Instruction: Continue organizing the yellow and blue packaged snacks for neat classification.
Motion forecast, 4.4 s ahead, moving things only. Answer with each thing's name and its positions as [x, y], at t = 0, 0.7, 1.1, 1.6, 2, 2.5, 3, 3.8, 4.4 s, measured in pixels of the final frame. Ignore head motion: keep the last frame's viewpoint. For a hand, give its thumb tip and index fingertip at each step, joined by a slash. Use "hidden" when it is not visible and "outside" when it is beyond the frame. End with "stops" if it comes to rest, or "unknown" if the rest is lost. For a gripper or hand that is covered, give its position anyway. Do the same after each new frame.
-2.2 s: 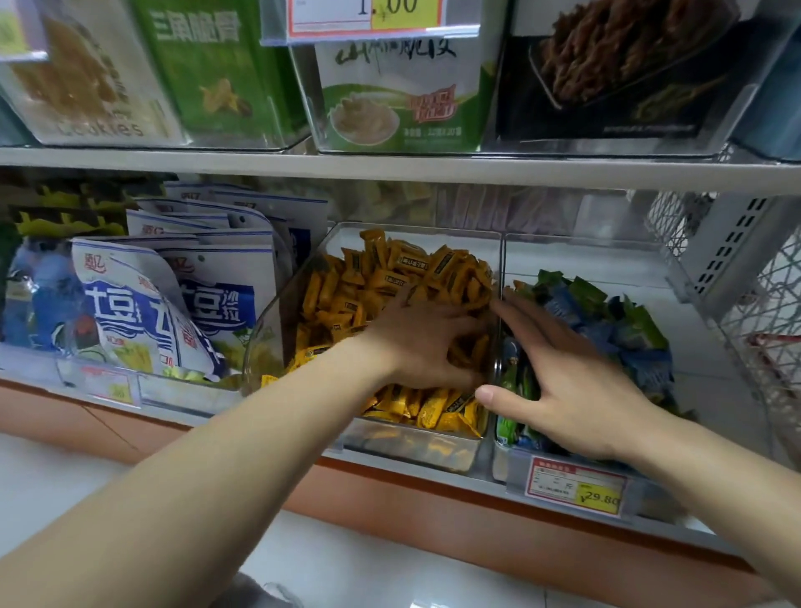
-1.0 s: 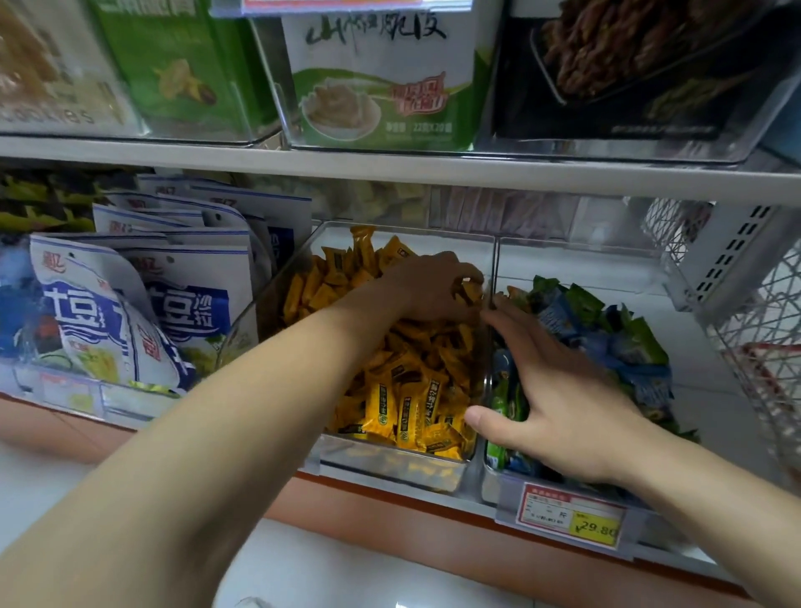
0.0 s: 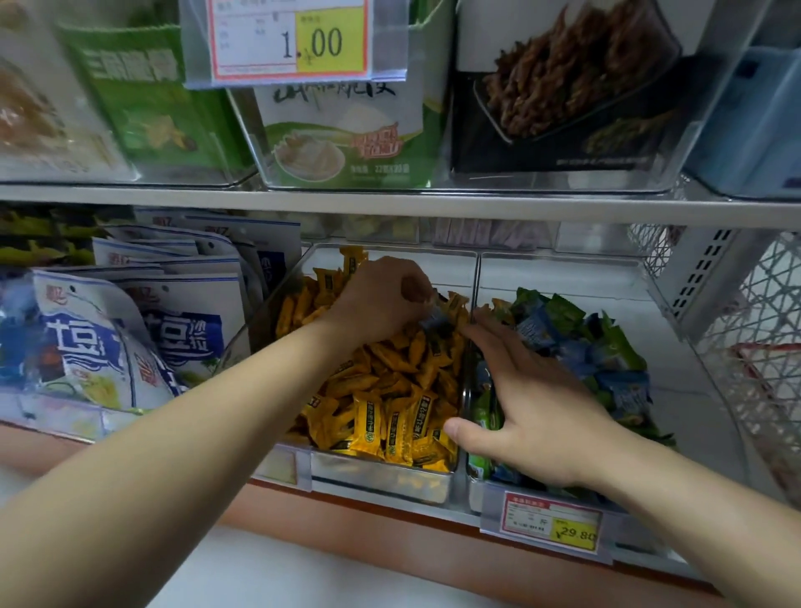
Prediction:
small blue snack packet: [434, 316] [537, 335] hidden hidden hidden hidden hidden hidden hidden
small green and blue snack packet: hidden hidden hidden [427, 293] [418, 289] [547, 296] hidden hidden hidden
small blue snack packet: hidden hidden [450, 304] [450, 304] [450, 304] hidden hidden hidden [467, 303]
left hand: [429, 307]/[430, 294] [441, 288]/[440, 270] [439, 327]/[433, 318] [431, 311]/[423, 311] [430, 305]/[430, 282] [456, 289]/[463, 278] [455, 305]/[441, 302] [451, 312]/[446, 291] [455, 308]/[461, 288]
right hand: [444, 427]/[460, 318] [497, 334]/[511, 279] [447, 362]/[461, 298] [452, 362]/[462, 296] [451, 364]/[461, 297] [523, 305]/[520, 287] [466, 358]/[456, 310] [464, 365]/[468, 306] [473, 311]/[483, 271]

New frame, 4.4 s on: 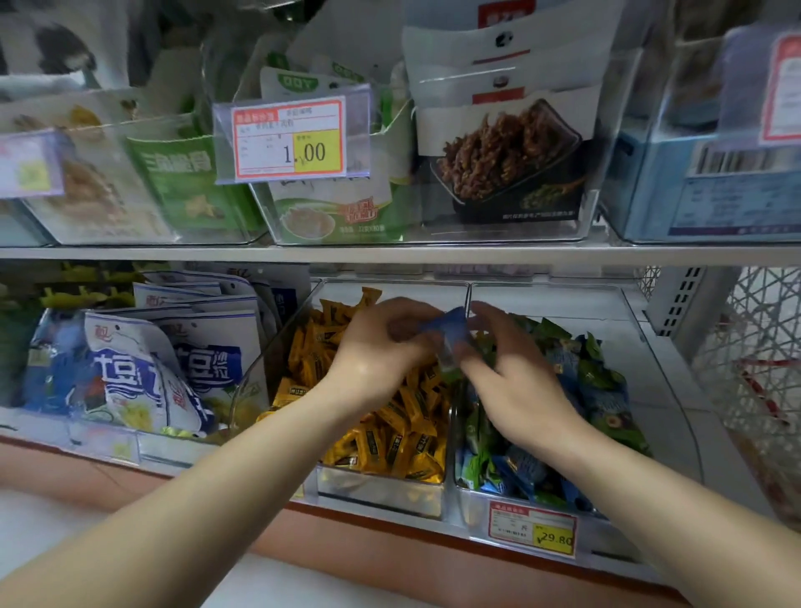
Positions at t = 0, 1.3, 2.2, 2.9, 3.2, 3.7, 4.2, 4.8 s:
left hand: [439, 334]/[442, 316] [344, 386]/[347, 356] [344, 385]/[352, 359] [345, 386]/[354, 363] stops
right hand: [453, 337]/[464, 301] [327, 335]/[328, 327] [314, 346]/[330, 338] [328, 329]/[348, 320] [324, 343]/[338, 322] [328, 360]/[342, 345] [329, 361]/[331, 361] [338, 335]/[329, 321]

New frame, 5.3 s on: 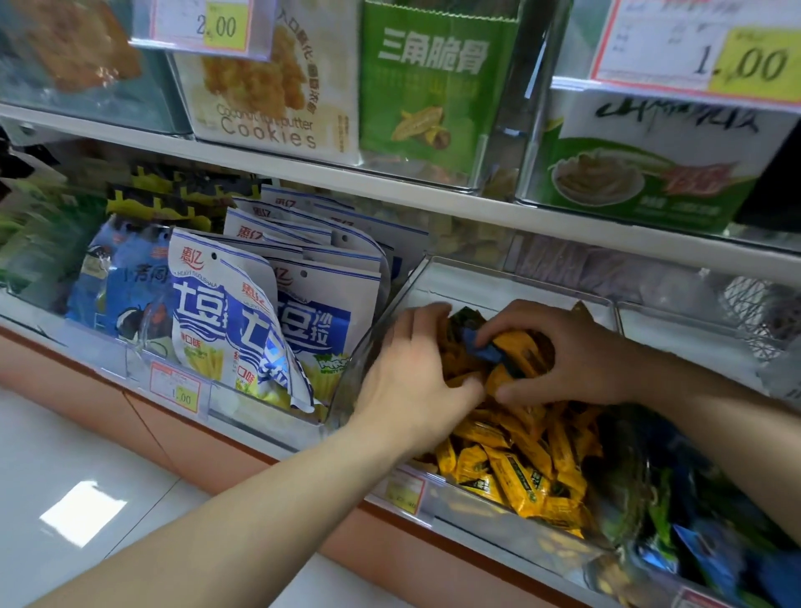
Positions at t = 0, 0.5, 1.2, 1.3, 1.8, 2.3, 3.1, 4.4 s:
small blue snack packet: [481, 345] [479, 353] [604, 360] [637, 382] [707, 403] hidden hidden hidden
small blue and green snack packet: hidden hidden hidden hidden [459, 320] [459, 320] [453, 311] [374, 314]
left hand: [483, 380]/[454, 308] [473, 357]/[474, 329] [628, 371]/[568, 336] [651, 383]/[607, 358] [584, 428]/[566, 353] [530, 422]/[530, 354] [454, 351]/[445, 315] [383, 314]/[370, 293]
right hand: [496, 393]/[473, 338] [532, 346]/[516, 328] [650, 320]/[620, 323] [675, 342]/[646, 344] [734, 388]/[718, 377] [469, 321]/[445, 299] [464, 290]/[452, 285] [410, 318]/[408, 329]

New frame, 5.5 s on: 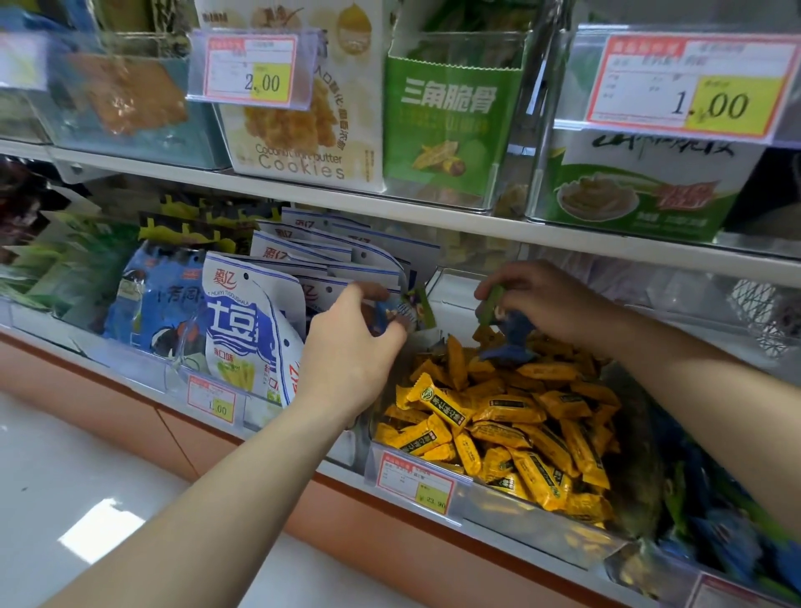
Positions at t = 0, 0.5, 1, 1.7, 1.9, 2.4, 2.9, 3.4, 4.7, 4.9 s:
small blue and green snack packet: [402, 312] [595, 373] hidden hidden hidden hidden hidden hidden hidden hidden
small blue and green snack packet: [507, 330] [658, 376] [720, 372] hidden hidden hidden hidden hidden hidden hidden
small blue and green snack packet: hidden hidden hidden hidden [456, 342] [451, 336] [448, 330] [483, 313] outside hidden
left hand: [406, 314]/[392, 294] [601, 372]/[563, 353] [568, 418]/[555, 346] [504, 424]/[490, 390] [510, 428]/[497, 392] [511, 429]/[499, 394] [516, 428]/[502, 392] [492, 352]/[461, 334] [747, 414]/[736, 358] [694, 394]/[671, 342]
right hand: [494, 297]/[472, 295] [619, 343]/[606, 339] [697, 369]/[683, 357] [428, 356]/[438, 374] [462, 363]/[479, 377] [425, 358]/[444, 336] [435, 349]/[438, 339] [489, 318]/[489, 295] outside [791, 413]/[777, 374]

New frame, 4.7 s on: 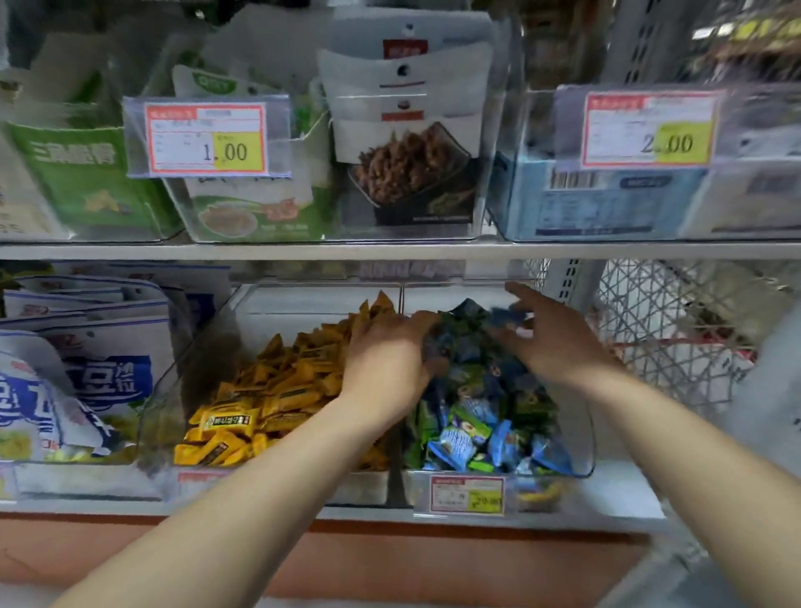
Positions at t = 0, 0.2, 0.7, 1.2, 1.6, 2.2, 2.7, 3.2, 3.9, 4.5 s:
small blue snack packet: hidden hidden hidden hidden hidden [300, 345] [358, 319] hidden hidden hidden
left hand: [445, 350]/[438, 311] [405, 346]/[395, 310] [275, 392]/[285, 383] [273, 393]/[281, 384] [276, 392]/[283, 379] [281, 378]/[280, 368] [295, 348]/[295, 331] [380, 411]/[382, 354] [374, 429]/[388, 362] [394, 352]/[397, 314]
right hand: [491, 326]/[498, 293] [469, 342]/[468, 315] [260, 324]/[259, 320] [239, 372]/[263, 379] [244, 367]/[240, 369] [291, 362]/[277, 343] [351, 323]/[336, 315] [370, 370]/[375, 322] [373, 388]/[393, 323] [372, 388]/[391, 322]

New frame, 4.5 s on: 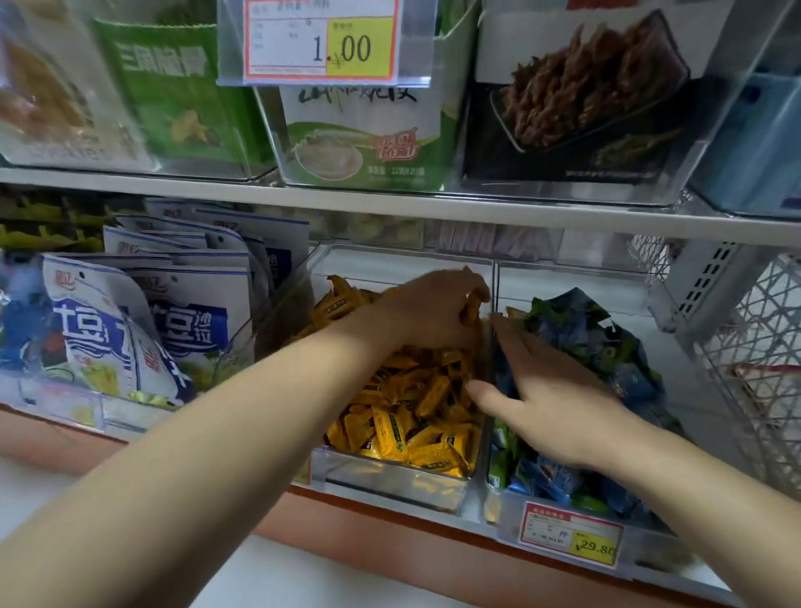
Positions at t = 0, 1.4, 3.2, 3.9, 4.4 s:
small blue and green snack packet: hidden hidden [434, 358] [444, 333] [525, 317]
left hand: [482, 340]/[489, 296] [464, 426]/[460, 380] [404, 373]/[413, 348] [447, 336]/[446, 324] [448, 301]/[447, 299]
right hand: [462, 383]/[486, 305] [465, 389]/[487, 304] [462, 382]/[469, 367] [462, 387]/[459, 362] [527, 320]/[516, 300]

